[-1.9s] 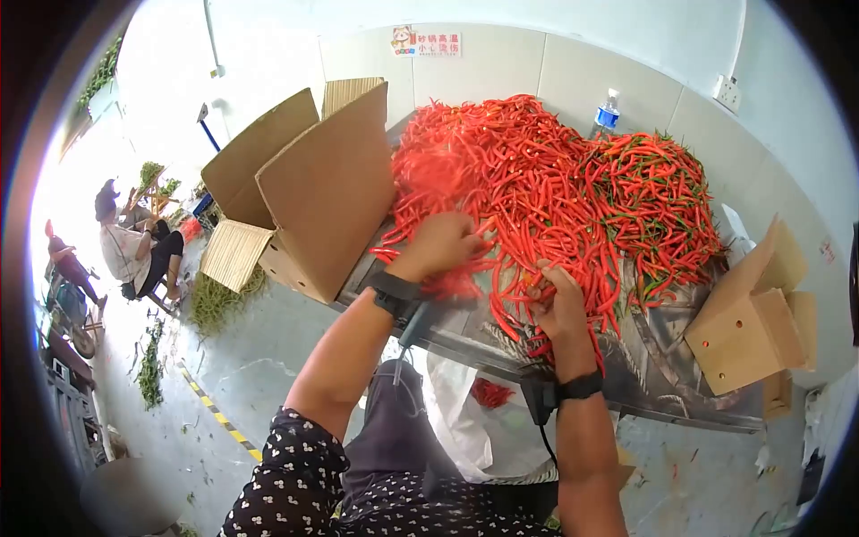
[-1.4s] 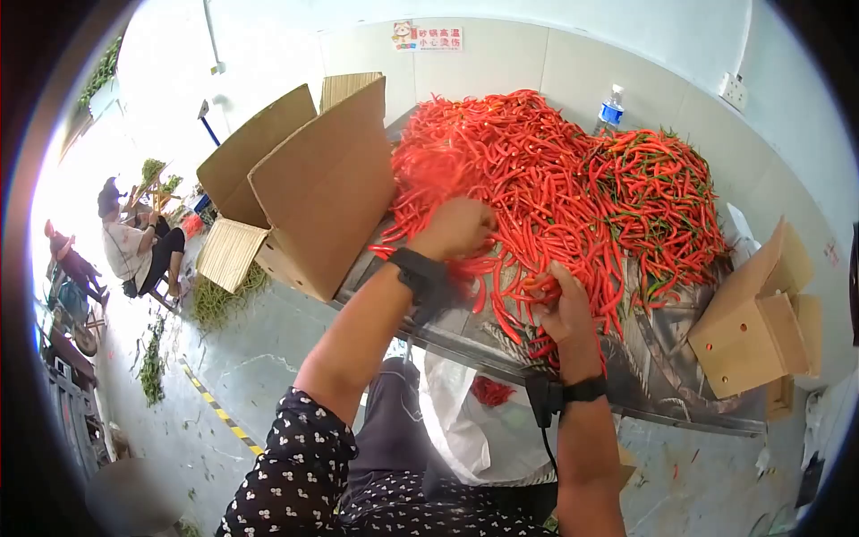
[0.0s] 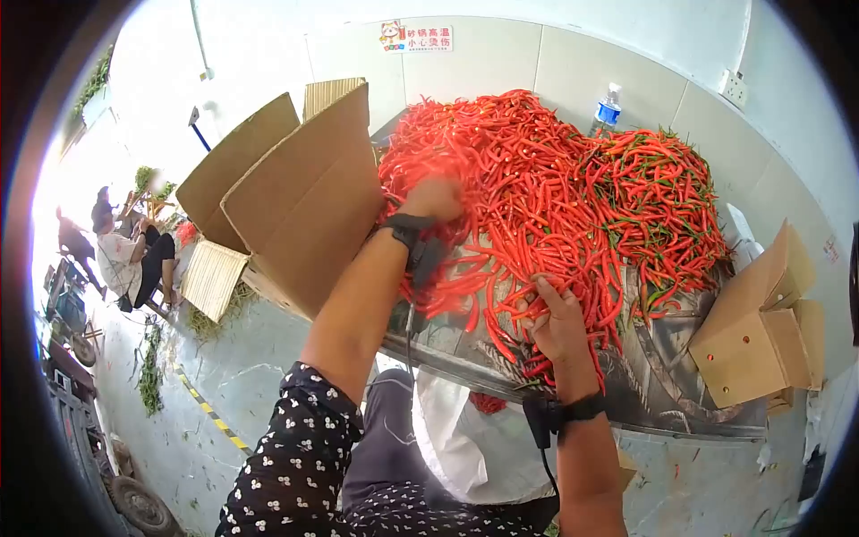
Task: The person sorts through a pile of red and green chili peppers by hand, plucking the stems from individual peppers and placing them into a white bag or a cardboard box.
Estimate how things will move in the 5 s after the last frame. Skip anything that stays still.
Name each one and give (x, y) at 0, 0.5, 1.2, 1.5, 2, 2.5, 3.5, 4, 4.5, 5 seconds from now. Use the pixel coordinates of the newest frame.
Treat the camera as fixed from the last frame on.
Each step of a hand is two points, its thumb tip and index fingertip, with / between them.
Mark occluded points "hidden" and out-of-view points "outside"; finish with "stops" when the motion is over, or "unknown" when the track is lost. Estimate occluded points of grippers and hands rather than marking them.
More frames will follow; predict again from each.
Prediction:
left hand: (455, 203)/(454, 192) (487, 247)/(485, 247) (520, 209)/(527, 197) (523, 225)/(520, 223) (524, 277)/(526, 274) (521, 236)/(524, 230) (525, 286)/(522, 274) (521, 275)/(522, 271) (479, 238)/(477, 233) (516, 275)/(513, 276)
right hand: (542, 281)/(535, 280) (546, 282)/(541, 282) (544, 283)/(539, 280) (548, 281)/(540, 280) (550, 283)/(545, 280) (550, 288)/(548, 283) (559, 281)/(553, 292) (558, 286)/(552, 282) stops

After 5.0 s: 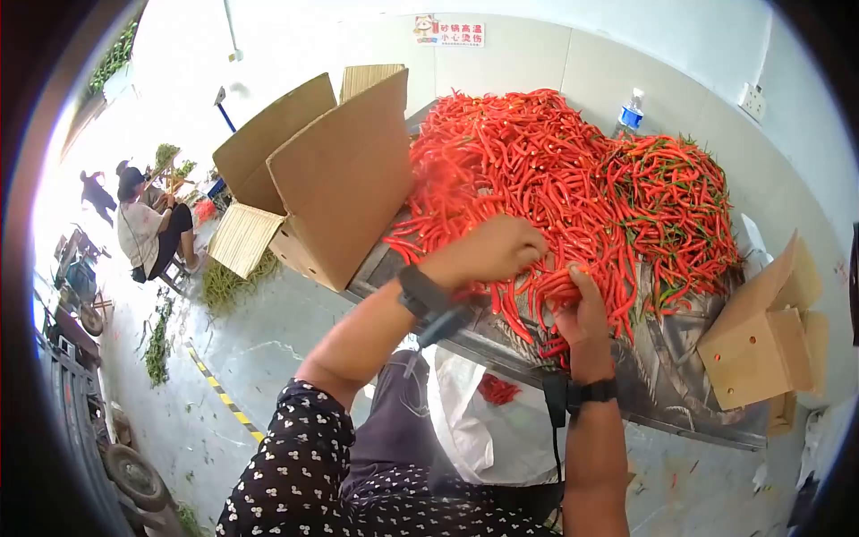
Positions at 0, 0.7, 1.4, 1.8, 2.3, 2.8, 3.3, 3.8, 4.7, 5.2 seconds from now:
handful of red chili peppers: (557, 289) (555, 289) (554, 289) (557, 290) (558, 289) (557, 287) (558, 288) (559, 289) (557, 292) (529, 350)
left hand: (539, 256)/(536, 258) (490, 225)/(494, 220) (415, 246)/(412, 231) (518, 253)/(523, 235) (457, 217)/(466, 203) (454, 227)/(461, 228) (461, 223)/(458, 217) (489, 213)/(493, 207) (509, 333)/(509, 327) (438, 460)/(448, 443)
right hand: (576, 268)/(572, 268) (573, 270)/(570, 269) (573, 268)/(571, 273) (573, 270)/(568, 269) (576, 268)/(568, 266) (578, 268)/(569, 265) (578, 269)/(570, 262) (577, 268)/(569, 266) (574, 271)/(564, 264) (526, 327)/(523, 326)

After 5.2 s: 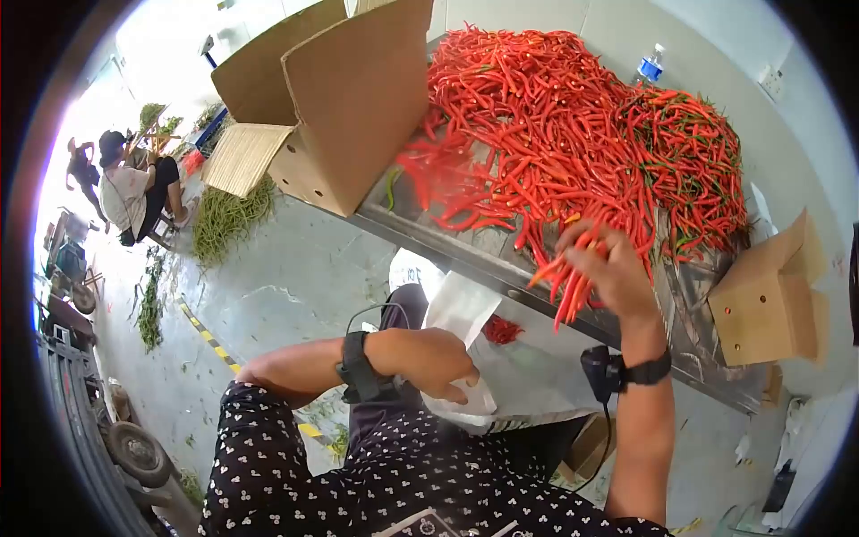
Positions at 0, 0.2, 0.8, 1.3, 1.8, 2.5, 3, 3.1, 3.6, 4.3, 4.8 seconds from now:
handful of red chili peppers: (572, 275) (556, 292) hidden hidden hidden hidden hidden hidden hidden hidden hidden
left hand: (462, 400)/(470, 381) (461, 400)/(469, 380) (459, 395)/(469, 378) (499, 315)/(512, 298) (508, 226)/(514, 214) (495, 177)/(496, 178) (480, 189)/(480, 183) (482, 203)/(482, 194) (504, 183)/(505, 169) (560, 135)/(565, 121) (522, 110)/(524, 101)
right hand: (569, 250)/(565, 250) (544, 287)/(543, 281) (519, 359)/(516, 341) (588, 283)/(587, 270) (593, 250)/(595, 238) (590, 250)/(592, 241) (589, 251)/(591, 240) (589, 250)/(591, 239) (589, 251)/(591, 238) (594, 247)/(596, 237) (558, 178)/(565, 170)

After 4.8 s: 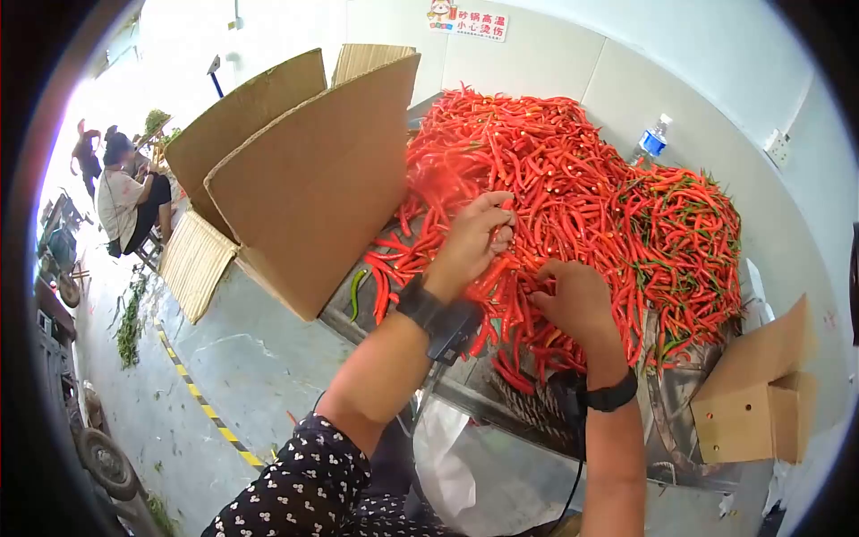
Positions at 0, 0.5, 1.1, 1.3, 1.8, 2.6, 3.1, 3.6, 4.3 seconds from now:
small bunch of red chili peppers: (502, 226) (509, 232) (521, 234) (531, 243) (488, 228) (508, 255) (511, 254) (482, 228) (467, 220)
left hand: (507, 212)/(511, 199) (519, 224)/(523, 208) (531, 230)/(533, 215) (549, 249)/(551, 235) (489, 196)/(497, 200) (538, 241)/(542, 245) (540, 244)/(538, 251) (479, 193)/(493, 206) (466, 192)/(473, 201)
right hand: (540, 295)/(549, 284) (541, 287)/(544, 273) (564, 254)/(572, 245) (544, 257)/(551, 246) (520, 308)/(513, 288) (542, 263)/(547, 246) (547, 257)/(550, 248) (533, 295)/(540, 261) (517, 247)/(521, 245)

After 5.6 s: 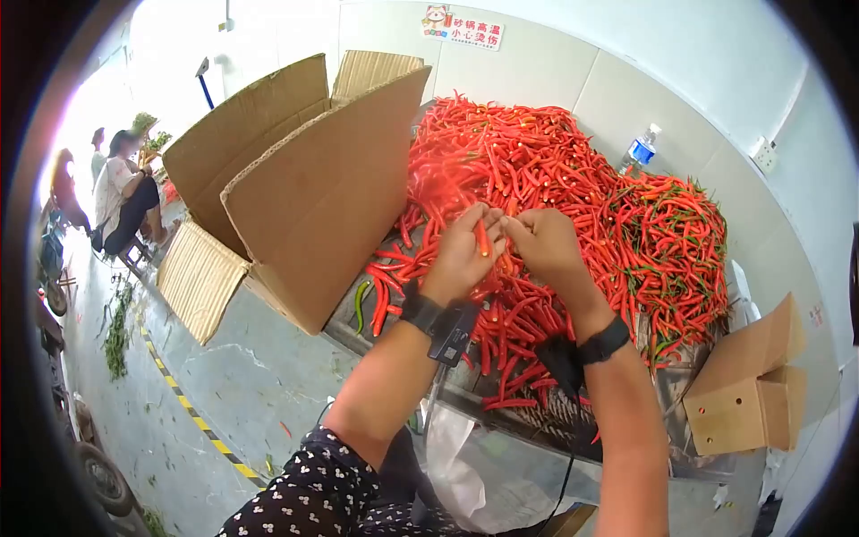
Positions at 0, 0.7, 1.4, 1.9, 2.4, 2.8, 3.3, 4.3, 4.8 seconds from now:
small bunch of red chili peppers: (485, 236) (473, 233) (475, 237) (479, 236) (482, 238) (476, 236) (478, 235) (505, 237) (508, 233)
red and green chili pepper: hidden hidden (555, 222) (563, 159) (461, 59) hidden hidden hidden hidden
left hand: (480, 206)/(485, 212) (470, 204)/(477, 207) (472, 203)/(478, 210) (473, 204)/(478, 203) (475, 205)/(481, 203) (470, 205)/(474, 204) (475, 206)/(478, 206) (522, 230)/(527, 230) (524, 234)/(530, 222)
right hand: (509, 219)/(515, 239) (515, 247)/(527, 239) (567, 232)/(564, 238) (579, 171)/(573, 178) (480, 74)/(479, 79) (510, 147)/(521, 125) (520, 242)/(562, 198) (535, 258)/(534, 214) (531, 251)/(540, 212)

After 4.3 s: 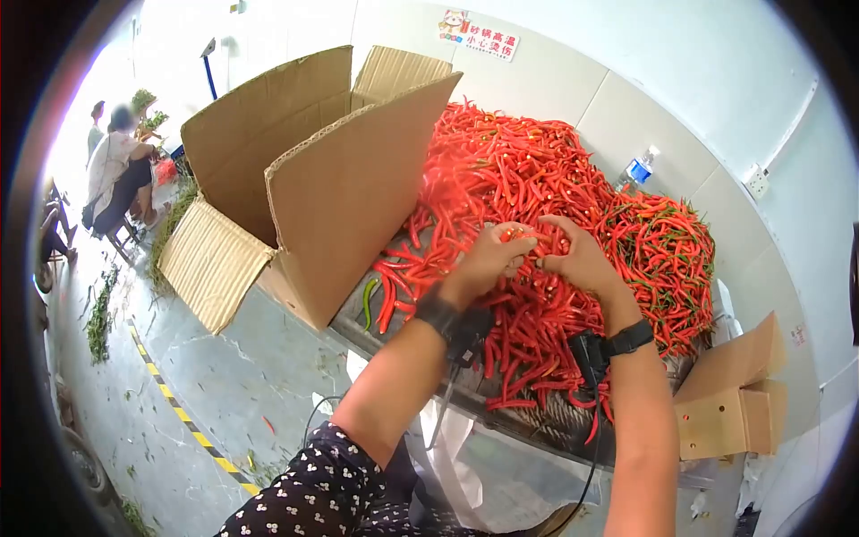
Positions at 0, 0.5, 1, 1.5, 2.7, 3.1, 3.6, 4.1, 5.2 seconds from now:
small bunch of red chili peppers: (515, 244) (518, 241) (506, 247) (504, 242) (620, 286) (607, 297) (621, 307) (608, 306) (602, 317)
left hand: (532, 239)/(536, 240) (534, 243)/(539, 233) (511, 219)/(513, 214) (513, 221)/(515, 214) (624, 289)/(623, 279) (621, 283)/(624, 274) (558, 315)/(565, 305) (615, 304)/(608, 304) (566, 354)/(577, 350)
right hand: (542, 267)/(543, 224) (538, 259)/(548, 223) (572, 255)/(579, 236) (557, 323)/(554, 306) (629, 283)/(614, 269) (630, 286)/(616, 282) (646, 287)/(635, 287) (633, 288)/(622, 283) (622, 284)/(615, 282)

